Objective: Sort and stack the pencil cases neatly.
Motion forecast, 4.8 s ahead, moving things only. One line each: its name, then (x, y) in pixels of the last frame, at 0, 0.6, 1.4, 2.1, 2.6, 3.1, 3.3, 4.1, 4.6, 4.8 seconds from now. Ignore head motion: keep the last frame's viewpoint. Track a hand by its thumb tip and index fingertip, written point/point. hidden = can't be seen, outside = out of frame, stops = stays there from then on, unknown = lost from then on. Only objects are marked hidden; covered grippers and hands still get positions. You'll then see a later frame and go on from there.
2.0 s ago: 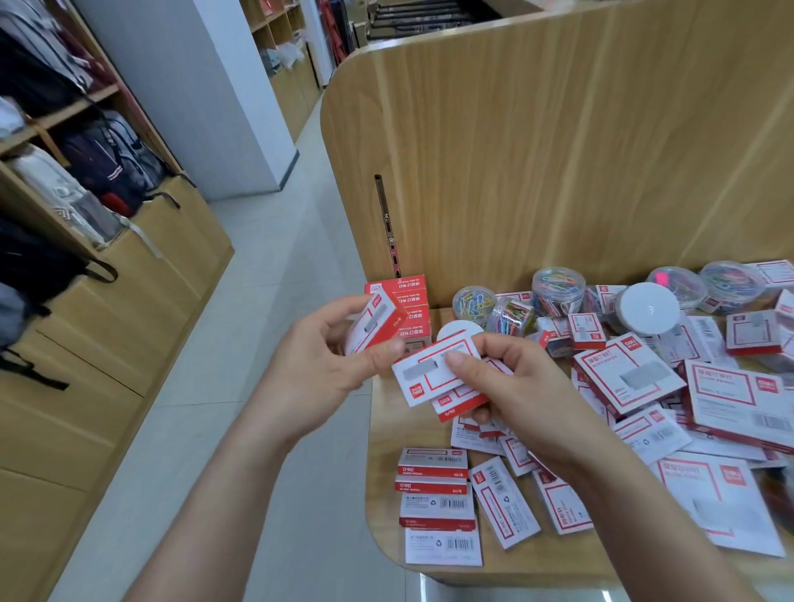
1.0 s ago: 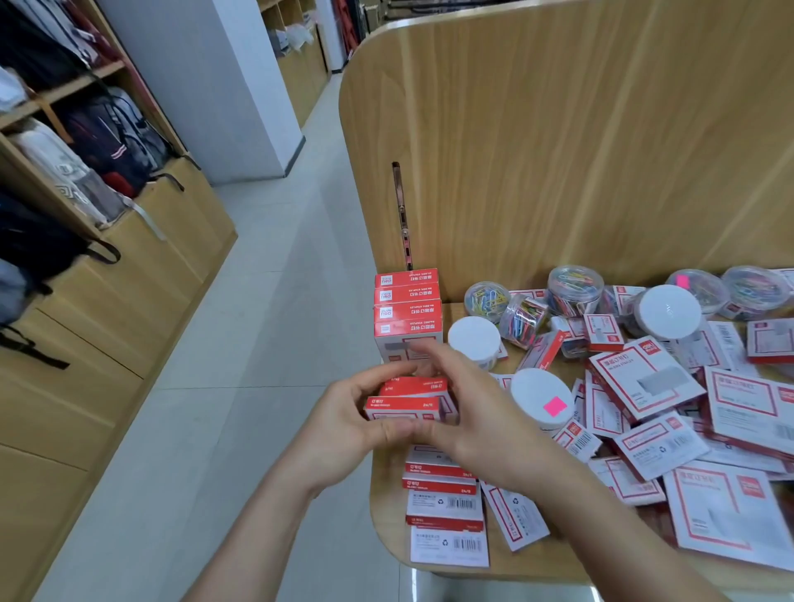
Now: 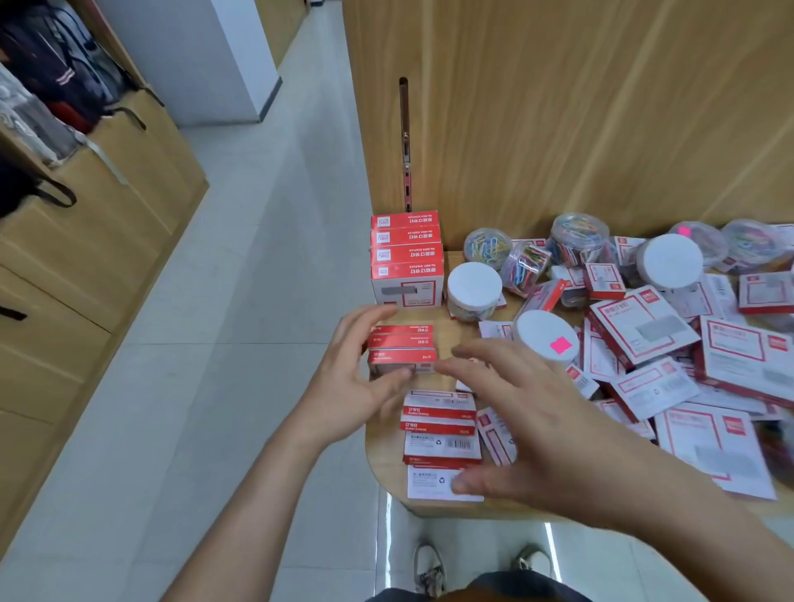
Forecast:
bunch of small red-and-white staple boxes: (402, 348) (403, 350) (405, 354) (409, 344) (400, 371) stops
row of small red-and-white staple boxes: (440, 443) (428, 426) (416, 398) (411, 387) (388, 420) (401, 416) stops
slim red-and-white staple box: (496, 437) (496, 437) (496, 437) (496, 437) (496, 437) (496, 437) (500, 442) (513, 462) (497, 459) (492, 457)
left hand: (412, 369)/(400, 308) (403, 377)/(388, 313) (417, 387)/(400, 319) (425, 415)/(403, 320) (394, 454)/(386, 346) (415, 436)/(368, 343) (420, 438)/(370, 340) (508, 502)/(537, 423) (501, 475)/(517, 445) (496, 480)/(514, 446)
right hand: (451, 496)/(430, 364) (459, 448)/(435, 404) (420, 434)/(424, 357) (435, 412)/(429, 329) (396, 381)/(424, 322) (396, 388)/(433, 324) (420, 403)/(442, 325) (522, 500)/(518, 463) (587, 430)/(566, 374) (574, 441)/(560, 394)

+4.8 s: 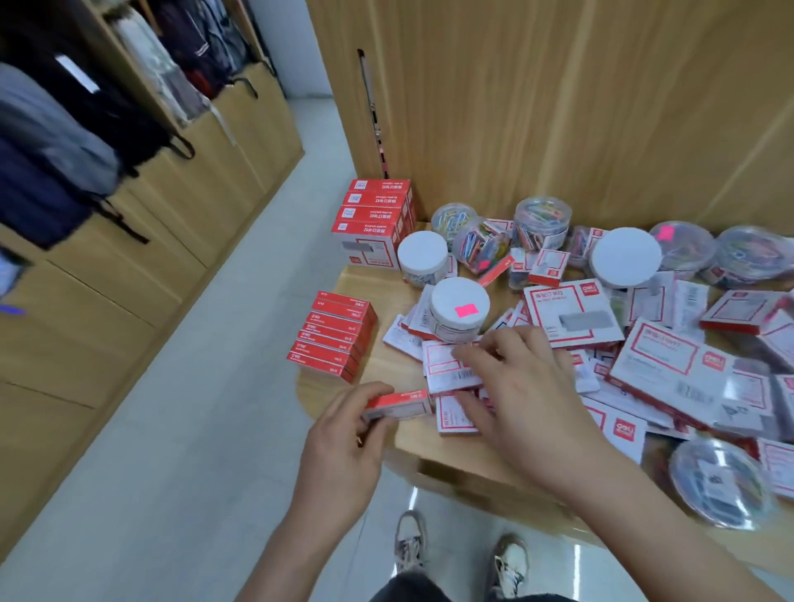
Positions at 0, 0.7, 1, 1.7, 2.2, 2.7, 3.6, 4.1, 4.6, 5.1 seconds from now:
slim red-and-white staple box: (397, 405) (397, 401) (392, 402) (381, 402) (375, 403) stops
small red-and-white staple box: (470, 357) (513, 350) (540, 359) (558, 356) (672, 349) outside outside outside outside outside
white box with red border: (455, 413) (455, 413) (467, 408) (491, 357) (595, 367) outside (703, 294) stops
small white-and-red carton: (793, 335) (793, 335) (793, 335) (793, 335) (793, 335) (793, 335) outside outside outside outside
left hand: (386, 420)/(399, 392) (364, 417)/(385, 373) (477, 463)/(457, 390) (479, 346)/(509, 347) (617, 412)/(641, 317) outside outside outside outside outside
right hand: (459, 403)/(462, 361) (512, 354)/(499, 346) (546, 366)/(527, 366) (496, 425)/(520, 335) (603, 398)/(625, 313) outside outside outside outside outside

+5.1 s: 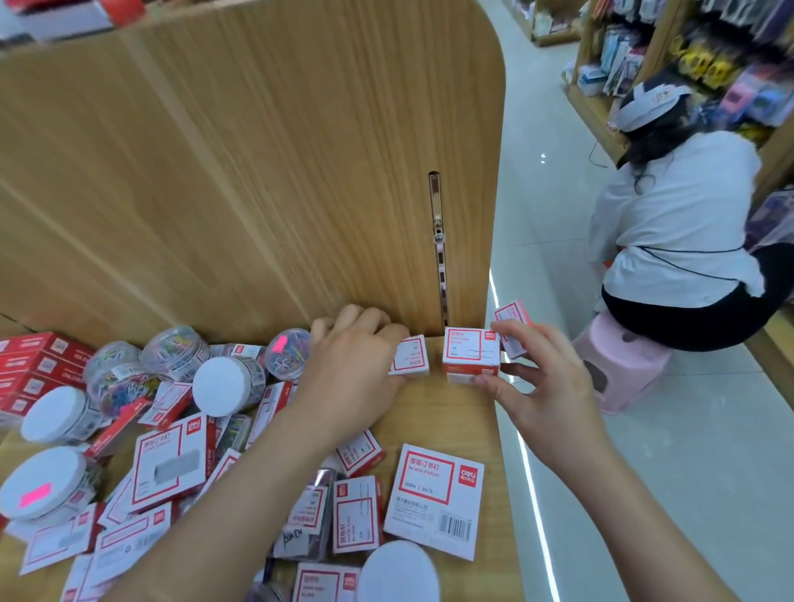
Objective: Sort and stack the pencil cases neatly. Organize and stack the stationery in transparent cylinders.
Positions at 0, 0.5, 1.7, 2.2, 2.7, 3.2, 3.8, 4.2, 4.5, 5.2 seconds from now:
small red-and-white staple box: (512, 328) (503, 331) (501, 335) (519, 310) (264, 496) outside outside outside outside outside
small white-and-red carton: (471, 346) (455, 345) stops
small white-and-red carton: (471, 374) (455, 359) stops
small white-and-red carton: (408, 355) (450, 329) (452, 313) stops
left hand: (413, 368)/(411, 332) (445, 358)/(435, 304) (453, 343)/(427, 328) (433, 337)/(419, 312) (240, 533)/(250, 460) outside outside outside outside outside
right hand: (476, 376)/(488, 326) (459, 370)/(481, 316) (463, 340)/(475, 325) (516, 325)/(500, 304) (220, 493)/(254, 482) outside outside outside outside outside

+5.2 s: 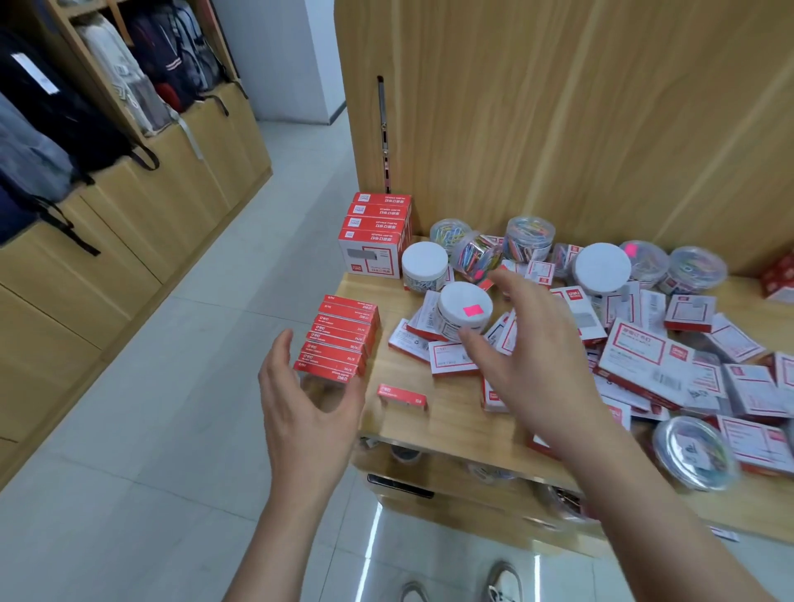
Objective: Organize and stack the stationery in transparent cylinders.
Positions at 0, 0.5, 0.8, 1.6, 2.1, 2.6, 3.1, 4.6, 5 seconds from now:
white-lidded clip jar with pink sticker: (464, 310) (482, 308) (544, 324) outside outside outside (771, 320) hidden (762, 280)
clear jar of colored paper clips: (693, 271) (693, 271) (693, 271) (693, 271) (702, 268) (736, 270) (685, 288) hidden (677, 289)
clear clip jar with pink sticker: (644, 263) (644, 263) (644, 263) (644, 263) (644, 263) (644, 263) (644, 263) (644, 263) (659, 253)
left hand: (359, 378)/(289, 329) (462, 325)/(462, 275) (559, 337)/(549, 277) (638, 283)/(616, 232) (739, 279)/(697, 250) (774, 282)/(732, 262) (727, 299)/(706, 266) outside (734, 303)/(706, 258)
right hand: (460, 326)/(485, 276) (468, 313)/(490, 272) (570, 296)/(507, 290) (772, 318)/outside outside outside (769, 336)/(791, 295) outside outside

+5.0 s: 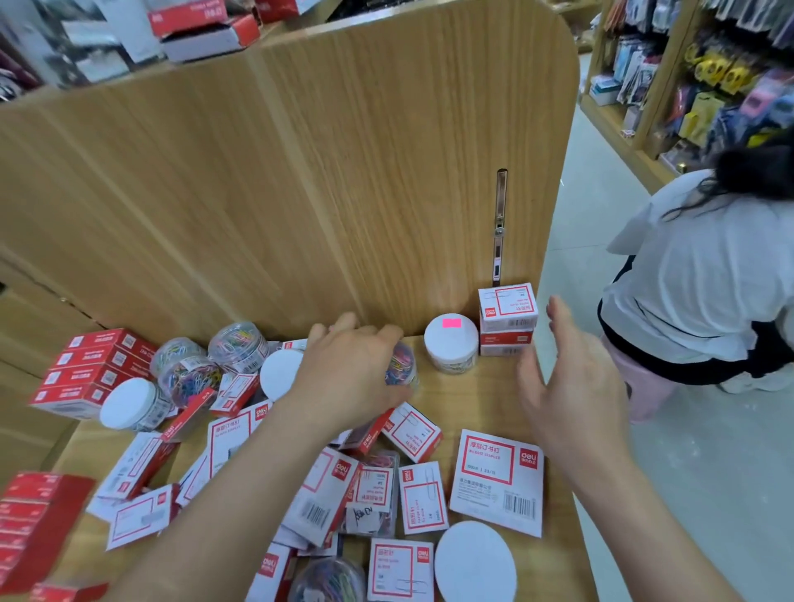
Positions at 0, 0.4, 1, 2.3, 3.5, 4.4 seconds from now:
clear jar of colored paper clips: (398, 362) (400, 341) (399, 350) (399, 350) hidden hidden
clear clip jar with pink sticker: (340, 338) (342, 329) (345, 315) (390, 324) hidden hidden
white-lidded clip jar: (283, 374) (283, 374) hidden (293, 359) (379, 310) (437, 302)
white-lidded clip jar: (475, 564) (475, 564) (475, 564) (473, 566) (441, 323) (448, 334)
left hand: (418, 382)/(401, 332) (416, 359)/(393, 331) (366, 333)/(345, 296) (311, 378)/(285, 314) (394, 333)/(361, 263) (447, 348)/(417, 249)
right hand: (526, 347)/(553, 297) (520, 353)/(543, 309) (465, 395)/(448, 361) outside/(450, 539) (435, 359)/(443, 310) (489, 344)/(511, 285)

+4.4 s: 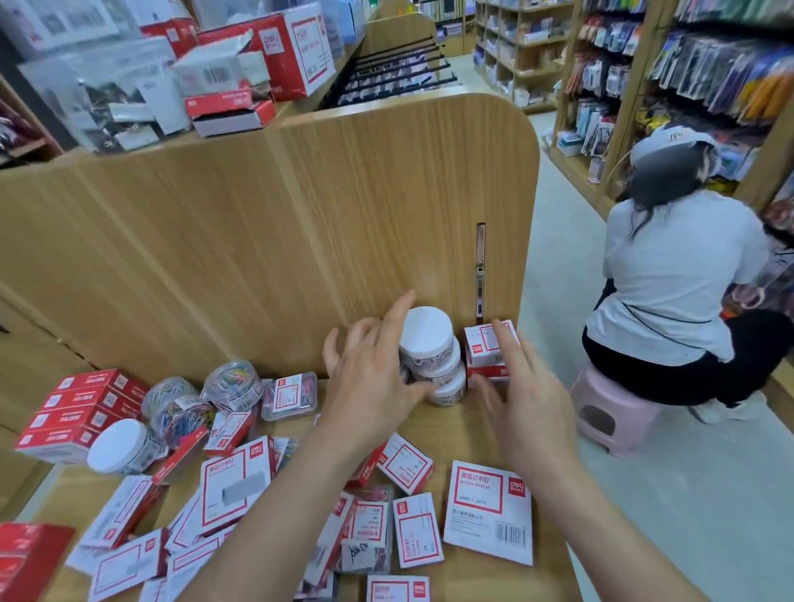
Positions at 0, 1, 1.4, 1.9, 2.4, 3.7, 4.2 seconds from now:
white-lidded jar of silver clips: (124, 447) (124, 447) (124, 447) (118, 443) (136, 436) (189, 350) (357, 327)
clear jar of multicolored clips: (182, 421) (182, 421) (182, 421) (182, 421) (169, 432) hidden (181, 424)
left hand: (438, 381)/(408, 290) (404, 391)/(384, 337) (402, 396)/(376, 336) (98, 438)/(99, 428) (125, 451)/(104, 435) (108, 403)/(118, 388) (308, 376)/(310, 354)
right hand: (476, 377)/(494, 322) (442, 370)/(447, 326) (435, 371)/(449, 321) (215, 437)/(231, 432) (132, 460)/(125, 416) (148, 326)/(136, 359) (325, 314)/(343, 313)

